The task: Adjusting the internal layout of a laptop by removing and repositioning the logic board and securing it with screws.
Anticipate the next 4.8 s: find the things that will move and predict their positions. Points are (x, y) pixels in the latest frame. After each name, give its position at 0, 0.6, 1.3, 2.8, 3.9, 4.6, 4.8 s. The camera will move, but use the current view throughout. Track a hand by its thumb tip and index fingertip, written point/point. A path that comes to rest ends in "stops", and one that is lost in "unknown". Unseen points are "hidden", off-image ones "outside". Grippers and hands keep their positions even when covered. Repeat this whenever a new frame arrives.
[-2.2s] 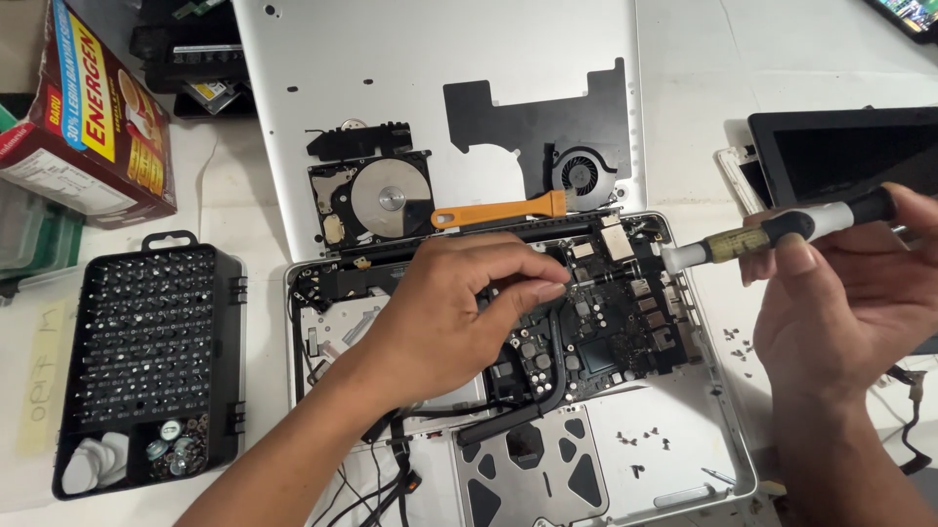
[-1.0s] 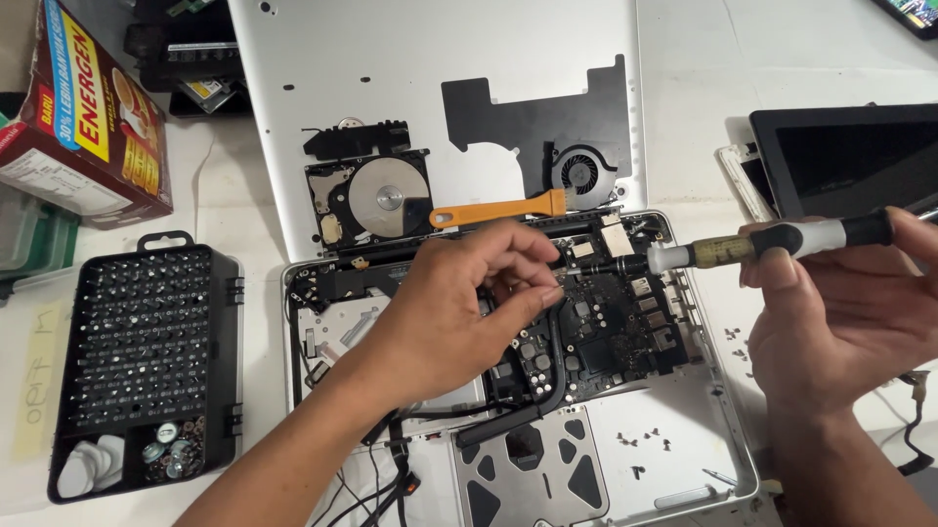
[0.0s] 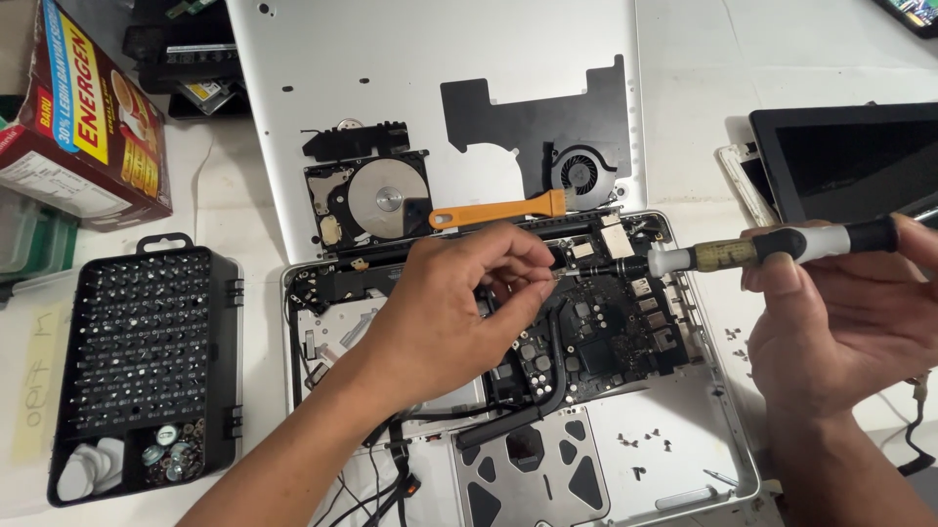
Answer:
black and white precision screwdriver: (736, 253) (734, 249) (734, 252) (740, 255) (748, 259) (695, 248) (673, 260)
tiny metal screw: (555, 275) (558, 274) (560, 282) (563, 288) (555, 265) (530, 242) (517, 234)
left hand: (547, 290)/(550, 276) (554, 293)/(552, 283) (553, 293)/(579, 272) (550, 294)/(576, 286) (548, 275)/(551, 260) (526, 260)/(515, 242) (515, 250)/(507, 243)
right hand: (779, 254)/(886, 221) (783, 247)/(876, 218) (787, 248)/(871, 216) (800, 256)/(880, 216) (807, 259)/(825, 244) (738, 284)/(798, 268) (707, 304)/(764, 308)

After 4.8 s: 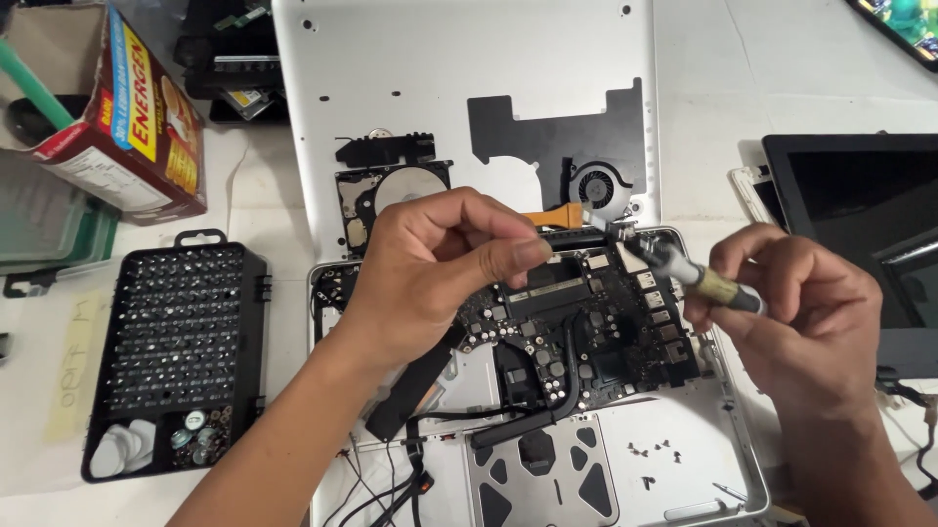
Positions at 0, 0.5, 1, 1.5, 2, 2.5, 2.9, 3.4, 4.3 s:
black and white precision screwdriver: (689, 274) (693, 320) (695, 327) (698, 329) (696, 327) (705, 291) (705, 275) (717, 267) (728, 272)
tiny metal screw: (544, 242) (554, 275) (551, 277) (551, 277) (557, 276) (559, 258) (556, 242) (537, 228) (558, 257)
left hand: (541, 256)/(533, 249) (545, 283)/(537, 274) (540, 297)/(532, 277) (540, 294)/(530, 275) (548, 288)/(544, 275) (548, 266)/(548, 256) (552, 261)/(545, 247) (529, 243)/(539, 226) (547, 265)/(552, 262)
right hand: (721, 317)/(777, 323) (720, 343)/(744, 314) (730, 351)/(751, 323) (728, 344)/(745, 325) (729, 358)/(728, 334) (732, 328)/(760, 293) (739, 304)/(751, 269) (768, 288)/(787, 263) (779, 290)/(814, 258)

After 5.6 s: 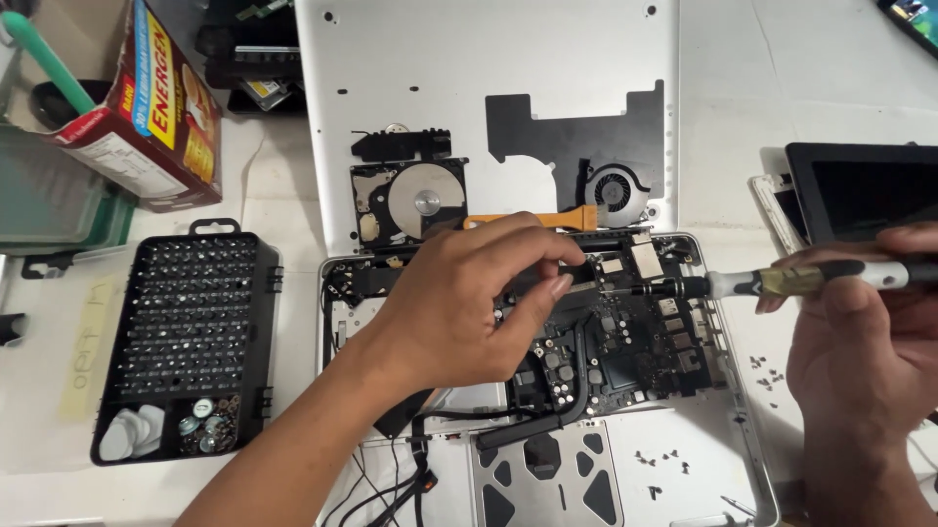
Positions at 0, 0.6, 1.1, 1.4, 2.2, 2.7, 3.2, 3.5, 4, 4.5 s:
black and white precision screwdriver: (777, 280) (774, 302) (829, 333) (834, 405) (818, 404) (848, 408) (859, 418) (847, 424) stops
tiny metal screw: (567, 278) (579, 298) (588, 314) (590, 315) (585, 329) (617, 310) (634, 354) (632, 368) (634, 374) (636, 383)
left hand: (563, 284)/(579, 263) (605, 343)/(602, 303) (582, 319)/(583, 311) (578, 324)/(593, 315) (580, 338)/(581, 325) (601, 322)/(623, 304) (615, 361)/(637, 329) (619, 379)/(641, 363) (615, 385)/(646, 366) (614, 380)/(654, 356)
right hand: (853, 282)/(887, 239) (836, 296)/(880, 265) (883, 332)/(881, 319) (851, 426)/(862, 399) (814, 476)/(833, 401) (929, 438)/outside outside (937, 458)/outside (929, 459)/outside (925, 453)/outside

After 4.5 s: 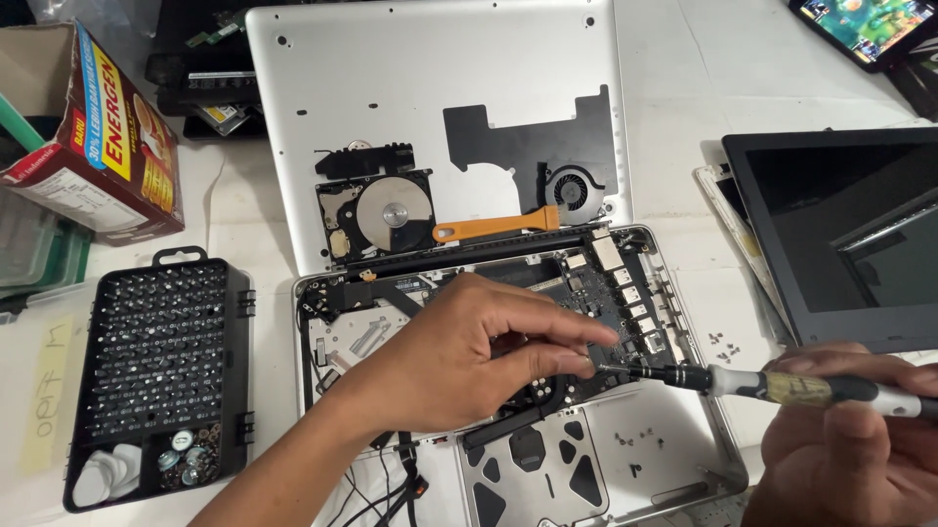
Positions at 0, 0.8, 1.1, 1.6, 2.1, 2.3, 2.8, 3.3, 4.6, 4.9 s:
black and white precision screwdriver: (788, 386) (777, 384) (777, 382) (767, 384) (812, 301) (704, 237) (639, 337) (637, 346) (620, 308) (638, 323)
tiny metal screw: (601, 366) (597, 368) (600, 364) (595, 352) (569, 300) (556, 268) (563, 305) (567, 310) (558, 293) (566, 318)
left hand: (581, 366)/(615, 340) (584, 368)/(605, 366) (587, 369)/(606, 363) (590, 365)/(597, 356) (562, 308)/(571, 299) (544, 288)/(550, 271) (555, 315)/(551, 280) (559, 318)/(559, 300) (551, 299)/(558, 248) (562, 318)/(578, 284)
right hand: (853, 401)/(885, 363) (847, 405)/(883, 370) (844, 402)/(880, 371) (826, 397)/(877, 383) (936, 296)/(897, 247) (680, 239)/(687, 203) (571, 342)/(570, 312) (566, 344)/(567, 312) (554, 315)/(556, 289) (568, 342)/(569, 315)

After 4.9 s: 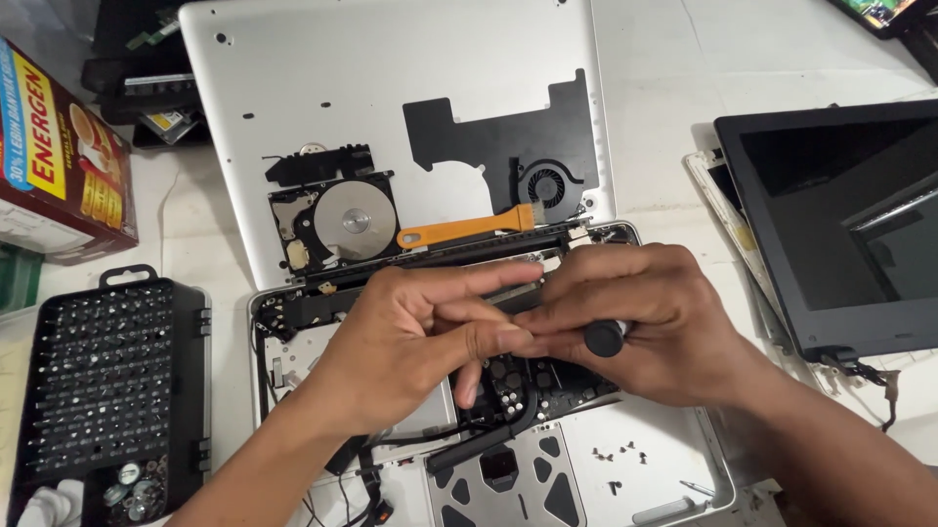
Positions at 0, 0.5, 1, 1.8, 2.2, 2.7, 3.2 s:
black and white precision screwdriver: (605, 335) (625, 339) (606, 358) (598, 423) (587, 413) (606, 386) (624, 411)
tiny metal screw: (528, 331) (534, 323) (522, 323) (516, 353) (523, 346) (535, 341) (535, 373)
left hand: (520, 332)/(543, 291) (521, 320)/(535, 301) (517, 313)/(514, 329) (522, 326)/(502, 356) (525, 328)/(511, 360) (522, 347)/(534, 339) (515, 381)/(516, 369)
right hand: (532, 356)/(530, 328) (536, 339)/(531, 314) (517, 344)/(517, 318) (516, 362)/(524, 347) (526, 353)/(532, 340) (534, 353)/(534, 324) (538, 384)/(538, 360)

